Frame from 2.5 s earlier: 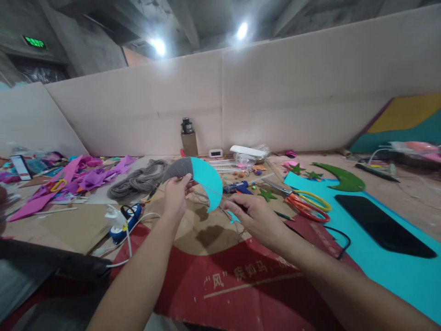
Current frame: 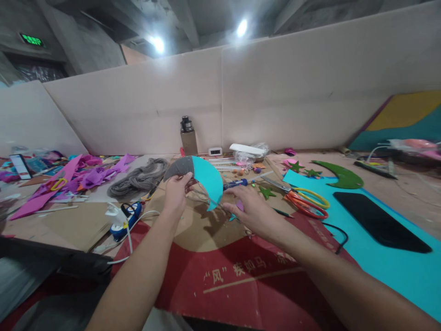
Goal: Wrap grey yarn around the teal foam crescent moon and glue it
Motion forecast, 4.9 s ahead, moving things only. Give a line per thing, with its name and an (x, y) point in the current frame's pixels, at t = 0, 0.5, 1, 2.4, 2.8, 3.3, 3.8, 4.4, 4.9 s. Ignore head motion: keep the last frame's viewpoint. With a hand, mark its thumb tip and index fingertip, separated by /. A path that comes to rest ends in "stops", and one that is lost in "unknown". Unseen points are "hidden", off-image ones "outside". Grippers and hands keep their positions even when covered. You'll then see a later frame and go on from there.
grey yarn strand: (215, 202) (224, 208) (224, 208) (200, 195) stops
left hand: (193, 173)/(189, 174) (193, 172)/(188, 173) (193, 172)/(189, 173) (201, 176)/(197, 177) stops
right hand: (225, 203)/(224, 196) (243, 188)/(248, 192) (240, 192)/(243, 192) (233, 191)/(233, 178) stops

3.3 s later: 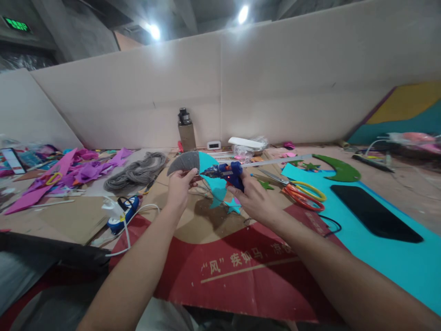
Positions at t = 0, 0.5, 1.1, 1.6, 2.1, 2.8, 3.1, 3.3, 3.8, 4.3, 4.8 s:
blue hot glue gun: (229, 172) (230, 171) (230, 171) (230, 171) (230, 171) (232, 170) (233, 169) (234, 168) (236, 167) (237, 166) (239, 164)
right hand: (231, 185)/(229, 171) (230, 184)/(228, 169) (230, 184)/(227, 172) (230, 184)/(229, 172) (230, 184)/(229, 172) (231, 183)/(229, 169) (232, 182)/(231, 171) (233, 181)/(231, 171) (233, 180)/(231, 169) (234, 179)/(232, 165) (236, 177)/(234, 163)

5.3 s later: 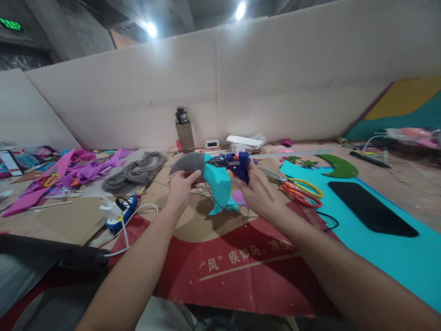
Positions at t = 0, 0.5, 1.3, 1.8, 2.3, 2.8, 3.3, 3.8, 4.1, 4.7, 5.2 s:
teal foam crescent moon partly wrapped in yarn: (205, 166) (207, 167) (208, 169) (208, 169) (209, 166) (198, 160) (191, 158) (204, 166) (203, 166) (209, 177) (208, 182)
blue hot glue gun: (238, 161) (240, 160) (242, 160) (244, 158) (244, 163) (238, 178) stops
grey yarn strand: (201, 190) (201, 190) (202, 192) (202, 192) (203, 195) (201, 190) (202, 195) (211, 175) (213, 179) (216, 184) (214, 192)
left hand: (203, 171)/(200, 170) (204, 171)/(202, 172) (205, 172)/(203, 172) (205, 172)/(204, 172) (203, 171)/(199, 172) (193, 166)/(188, 167) (186, 164)/(184, 166) (198, 169)/(198, 171) (199, 169)/(198, 172) (204, 178)/(200, 181) (203, 180)/(199, 183)
right hand: (234, 174)/(231, 162) (235, 172)/(234, 157) (236, 172)/(235, 159) (238, 172)/(239, 158) (239, 172)/(240, 170) (220, 179)/(219, 175) (214, 199)/(216, 206) (221, 179)/(221, 178) (222, 175)/(226, 180) (241, 175)/(235, 170) (220, 178)/(216, 182)

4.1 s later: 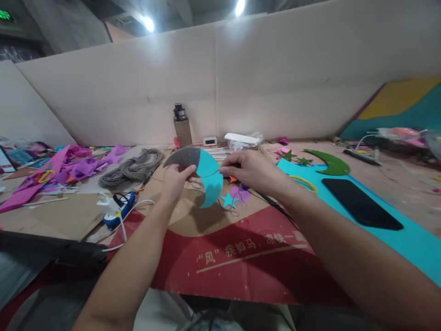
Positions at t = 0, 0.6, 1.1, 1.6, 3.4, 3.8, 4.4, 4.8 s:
teal foam crescent moon partly wrapped in yarn: (201, 163) (206, 173) (206, 179) (211, 181) hidden (221, 175) (223, 178) (224, 181)
grey yarn strand: (210, 175) (214, 180) (211, 188) (210, 183) (214, 172) (220, 169) (223, 170) (223, 176)
left hand: (197, 166)/(196, 168) (201, 174)/(198, 178) (200, 177)/(197, 180) (206, 179)/(201, 182) unknown
right hand: (219, 171)/(224, 176) (238, 172)/(233, 166) (217, 174)/(214, 178) (215, 179)/(215, 179) (217, 168)/(217, 169) (227, 163)/(229, 163) (230, 163)/(228, 163) (229, 167)/(226, 168)

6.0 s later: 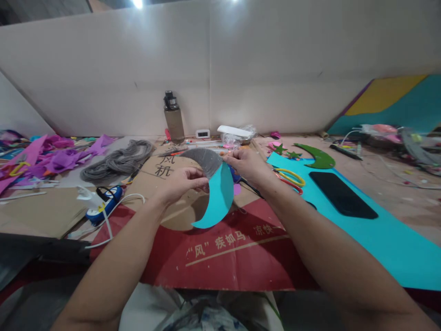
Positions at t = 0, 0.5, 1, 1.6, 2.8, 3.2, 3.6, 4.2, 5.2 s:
teal foam crescent moon partly wrapped in yarn: (216, 173) (215, 175) (210, 174) (216, 167) (211, 177) (210, 176) (210, 174) (210, 175) (209, 183)
grey yarn strand: (218, 167) (235, 204) (229, 191) (232, 200) (227, 191) (227, 191) (231, 194) (229, 192) (226, 196)
left hand: (211, 180)/(208, 184) (208, 180)/(203, 181) (204, 181)/(205, 177) (198, 174)/(201, 173) (209, 181)/(208, 175) (207, 181)/(207, 173) (191, 159)/(200, 173) (206, 180)/(203, 178) (205, 182)/(206, 175)
right hand: (222, 158)/(229, 166) (219, 161)/(229, 166) (217, 163)/(228, 168) (225, 157)/(234, 161) (213, 166)/(221, 172) (215, 162)/(217, 169) (216, 162)/(224, 167) (215, 164)/(224, 171) (207, 175)/(216, 175)

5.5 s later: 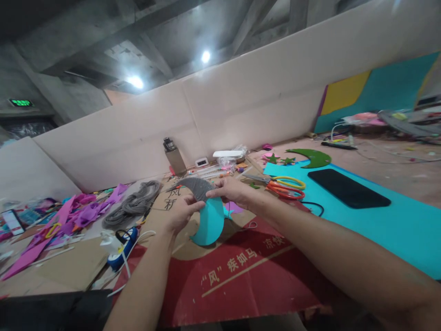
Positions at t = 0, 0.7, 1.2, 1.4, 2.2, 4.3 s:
teal foam crescent moon partly wrapped in yarn: (209, 201) (203, 182) (196, 184) (197, 183) (204, 183) (183, 177)
blue hot glue gun: (218, 189) (218, 189) (218, 189) (218, 189) hidden (225, 179)
grey yarn strand: (229, 211) (206, 203) (200, 206) (196, 208) (209, 214) (198, 206)
left hand: (206, 203)/(206, 203) (197, 189)/(204, 193) (190, 186)/(189, 183) (191, 187)/(189, 183) (195, 189)/(194, 186) (181, 186)/(176, 184)
right hand: (205, 195)/(217, 194) (213, 185)/(213, 188) (205, 204)/(203, 203) (201, 207)/(200, 210) (205, 191)/(209, 191) (231, 186)/(232, 185)

